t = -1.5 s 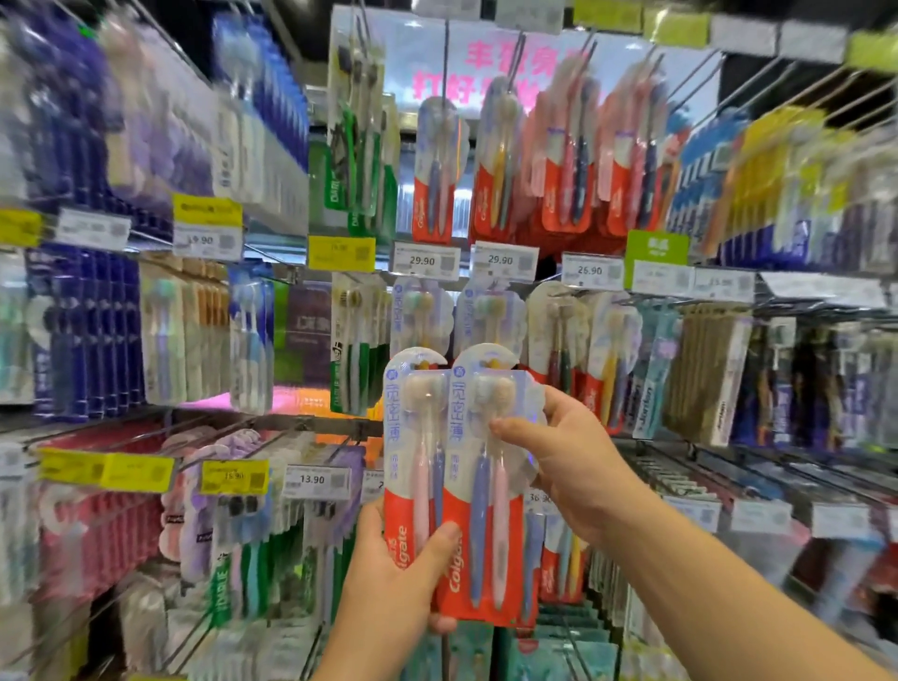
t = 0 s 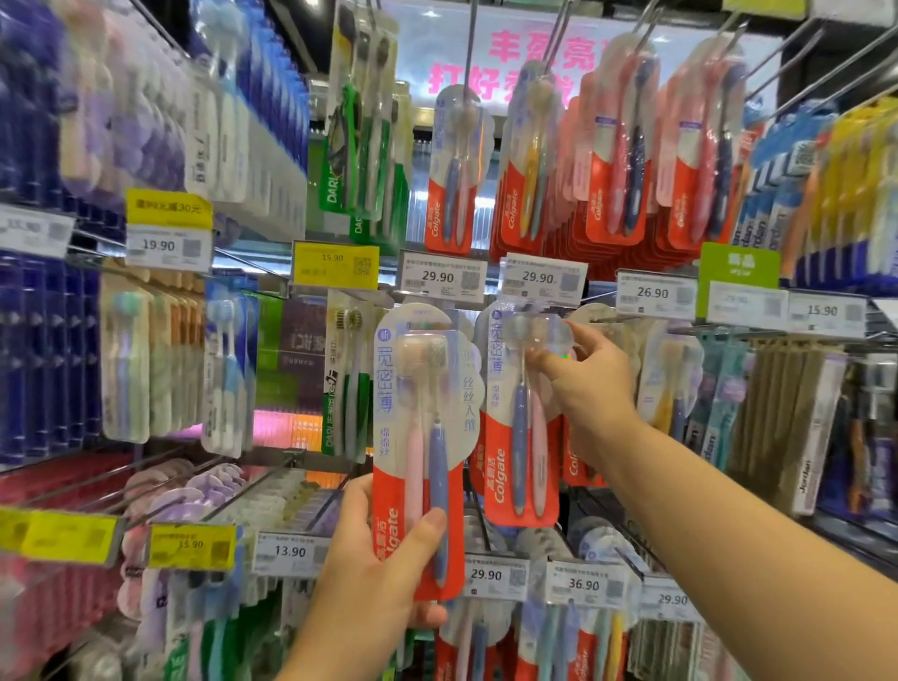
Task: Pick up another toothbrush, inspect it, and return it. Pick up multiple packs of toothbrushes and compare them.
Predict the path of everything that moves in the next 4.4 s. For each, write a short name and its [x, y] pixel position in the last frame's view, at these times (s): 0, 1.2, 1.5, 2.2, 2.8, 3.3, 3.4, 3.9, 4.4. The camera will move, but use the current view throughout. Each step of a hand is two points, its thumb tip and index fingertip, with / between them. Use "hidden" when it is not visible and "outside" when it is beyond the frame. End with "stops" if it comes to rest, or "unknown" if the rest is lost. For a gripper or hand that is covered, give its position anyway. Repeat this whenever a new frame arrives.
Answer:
Colgate twin toothbrush pack (blue and pink): [522, 414] [525, 381] [525, 381] [525, 381] [525, 381] [525, 381] [525, 381] [525, 381] hidden
Colgate twin toothbrush pack (pink and blue): [421, 449] [412, 441] [410, 420] [419, 406] [420, 395] [420, 395] [420, 395] [420, 395] hidden
left hand: [442, 509]/[418, 486] [387, 484]/[378, 400] [389, 459]/[376, 378] [401, 449]/[388, 367] [397, 439]/[397, 421] [412, 604]/[408, 617] [403, 652]/[402, 667] outside outside
right hand: [526, 346]/[538, 323] [429, 396]/[443, 370] [414, 390]/[435, 349] [430, 374]/[448, 337] [443, 413]/[444, 414] [451, 605]/[443, 608] [447, 661]/[443, 659] outside outside

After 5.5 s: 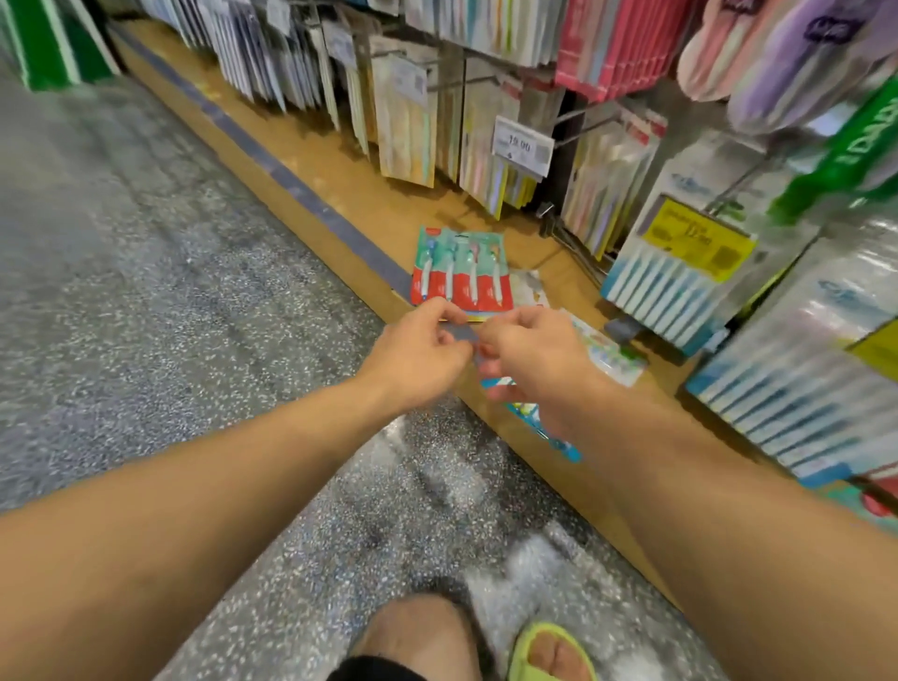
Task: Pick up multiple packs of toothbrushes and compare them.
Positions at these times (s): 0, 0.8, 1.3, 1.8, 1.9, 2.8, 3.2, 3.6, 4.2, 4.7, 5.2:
green and red Colgate four-toothbrush pack: [462, 270] [461, 265] [458, 279] [474, 304] [467, 309] [520, 342] [570, 367] [550, 400] [550, 423] [713, 564] outside
white and yellow four-toothbrush pack: [525, 292] [525, 292] [517, 299] [459, 378] [456, 386] [527, 443] [574, 472] [562, 505] [564, 547] outside outside
white and blue Cnice toothbrush multipack: [582, 372] [582, 372] [582, 372] [582, 372] [582, 372] [582, 372] [477, 395] [461, 446] hidden hidden [717, 644]
green and red Colgate four-toothbrush pack: [863, 506] [863, 506] [863, 506] [863, 506] [863, 506] [863, 506] [863, 506] [863, 506] [863, 506] [863, 506] [830, 578]
left hand: [463, 341]/[470, 325] [436, 288]/[431, 288] [424, 313]/[425, 317] [448, 333]/[459, 344] [447, 335]/[458, 347] [497, 452]/[492, 433] [481, 392]/[502, 394] [485, 386]/[506, 414] [544, 464]/[533, 427] [685, 595]/[671, 547] [796, 552]/[765, 532]
right hand: [483, 341]/[481, 338] [494, 290]/[498, 290] [462, 293]/[473, 304] [483, 326]/[479, 347] [478, 334]/[477, 348] [537, 354]/[540, 357] [593, 384]/[588, 383] [573, 408]/[585, 411] [570, 428]/[580, 436] [747, 631]/[738, 602] outside

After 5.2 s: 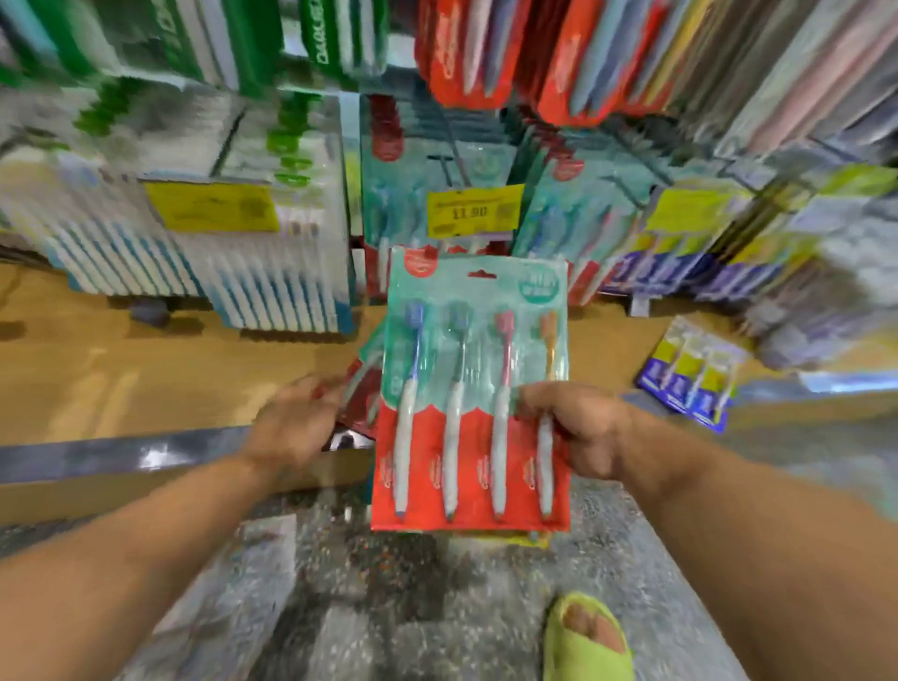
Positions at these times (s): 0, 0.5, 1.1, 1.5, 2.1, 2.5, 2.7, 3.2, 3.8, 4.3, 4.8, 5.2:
green and red Colgate four-toothbrush pack: [474, 390] [483, 406] [464, 406] [454, 442] [535, 439] [682, 439] [794, 444] outside [848, 441] [820, 438] [788, 412] [805, 408]
white and yellow four-toothbrush pack: [498, 539] [508, 542] [469, 540] [461, 573] [546, 575] [694, 594] [804, 619] outside [809, 558] [784, 528] [758, 515] [776, 525]
green and red Colgate four-toothbrush pack: [365, 386] [352, 372] [336, 427] hidden hidden hidden hidden hidden hidden hidden hidden hidden
yellow and blue three-toothbrush pack: [692, 372] [692, 372] [692, 372] [692, 372] [692, 372] [692, 372] [692, 372] [692, 372] [692, 372] [699, 364] [722, 354] hidden
left hand: [344, 387]/[336, 386] [408, 390]/[369, 359] [412, 424]/[392, 413] unknown
right hand: [514, 424]/[502, 426] [527, 437]/[512, 430] [504, 441]/[494, 435] [495, 465]/[490, 460] [570, 463]/[554, 440] [730, 471]/[701, 450] [868, 498]/[802, 452] outside [886, 488]/[863, 483] [854, 474]/[827, 466] [826, 449]/[798, 443] [838, 444]/[822, 442]

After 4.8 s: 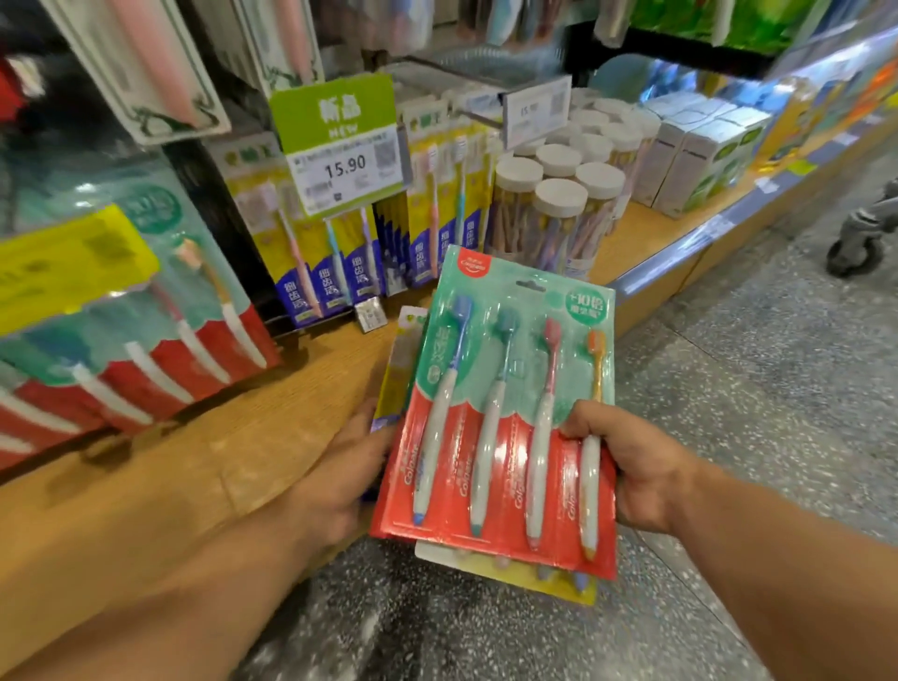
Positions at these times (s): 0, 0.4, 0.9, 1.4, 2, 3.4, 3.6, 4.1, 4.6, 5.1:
green and red Colgate four-toothbrush pack: [505, 407] [488, 418] [513, 452] [516, 655] [375, 628] outside outside outside outside outside
white and yellow four-toothbrush pack: [505, 573] [496, 613] outside outside outside outside outside outside outside outside
left hand: [432, 414]/[422, 394] [355, 425]/[436, 445] [336, 465]/[442, 495] unknown
right hand: [552, 440]/[532, 438] [536, 450]/[521, 455] [580, 534]/[535, 483] outside/[571, 581] [424, 618]/[407, 503] [332, 614]/outside [281, 648]/outside [245, 661]/outside outside/[348, 566] [317, 663]/[389, 564]

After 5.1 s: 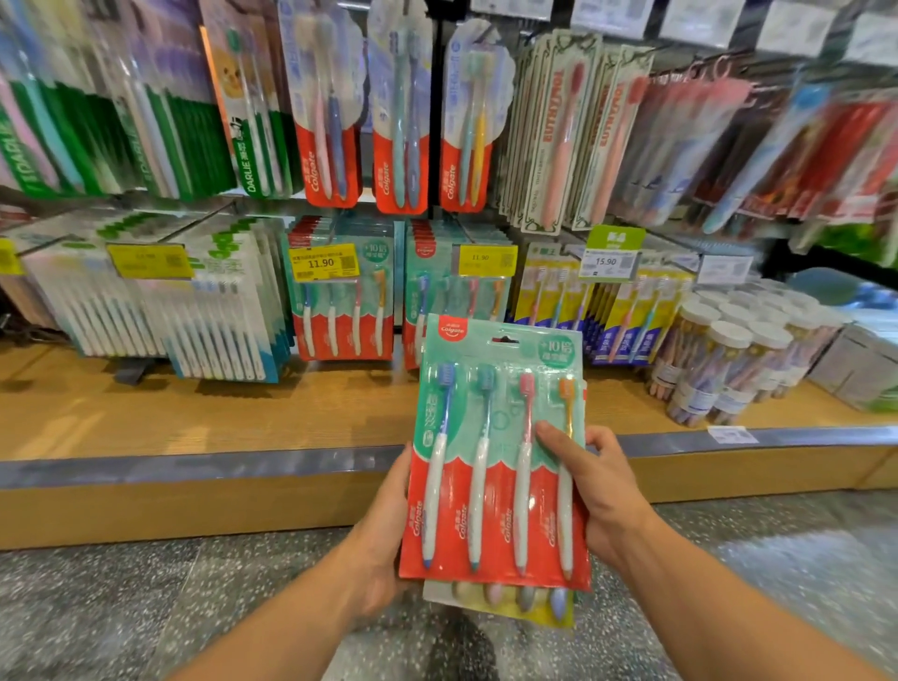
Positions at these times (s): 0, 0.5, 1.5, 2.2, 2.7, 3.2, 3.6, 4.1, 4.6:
green and red Colgate four-toothbrush pack: [500, 449] [505, 446] [472, 450] [422, 418] [466, 393] [471, 359] [476, 342] [469, 332] [464, 320]
white and yellow four-toothbrush pack: [500, 601] [524, 608] [477, 596] [407, 561] [351, 493] [318, 491] [335, 492] [335, 487] [338, 484]
white and blue Cnice toothbrush multipack: hidden [427, 572] [395, 581] [345, 472] [289, 547] [252, 551] [286, 383] [283, 382] [292, 379]
green and red Colgate four-toothbrush pack: hidden hidden [407, 379] [361, 341] [344, 352] [326, 355] [343, 354] [343, 355] [349, 350]
left hand: [423, 434]/[479, 479] [470, 492]/[480, 518] [439, 505]/[446, 518] [365, 460]/[374, 459] [345, 480]/[333, 462] [320, 485]/[302, 464] [327, 483]/[318, 465] [337, 488]/[319, 464] [330, 479]/[325, 457]
right hand: [531, 433]/[560, 438] [536, 435]/[538, 441] [505, 434]/[510, 440] [457, 421]/[464, 416] [499, 363]/[504, 356] [500, 337]/[506, 318] [506, 322]/[512, 310] [496, 313]/[503, 299] [488, 308]/[520, 306]

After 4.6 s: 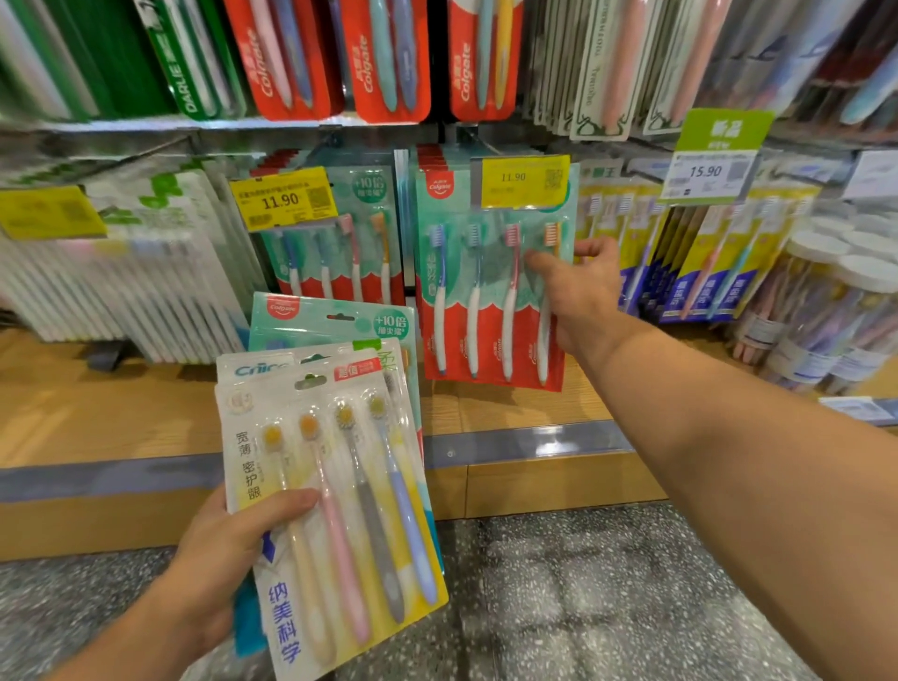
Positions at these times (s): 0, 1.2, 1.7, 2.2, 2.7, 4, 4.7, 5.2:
green and red Colgate four-toothbrush pack: [494, 274] [468, 258] stops
white and yellow four-toothbrush pack: [333, 506] [356, 492] [315, 480] [261, 572] [260, 530] [465, 468] [141, 536] outside
white and blue Cnice toothbrush multipack: [260, 368] [254, 325] [184, 589] outside [97, 666] [346, 446] outside outside
green and red Colgate four-toothbrush pack: [337, 323] [317, 273] [229, 286] [143, 373] [116, 383] [338, 290] outside outside
left hand: [319, 502]/[315, 468] [329, 482]/[337, 442] [261, 543]/[285, 474] [189, 646]/[230, 593] [176, 581]/[225, 542] [407, 498]/[419, 453] [47, 602]/[93, 573] outside
right hand: [526, 254]/[572, 250] [374, 467]/[406, 428] [321, 464]/[378, 416] [298, 465]/[324, 432] [332, 489]/[336, 453] [542, 434]/[525, 385] [210, 470]/[213, 427] outside

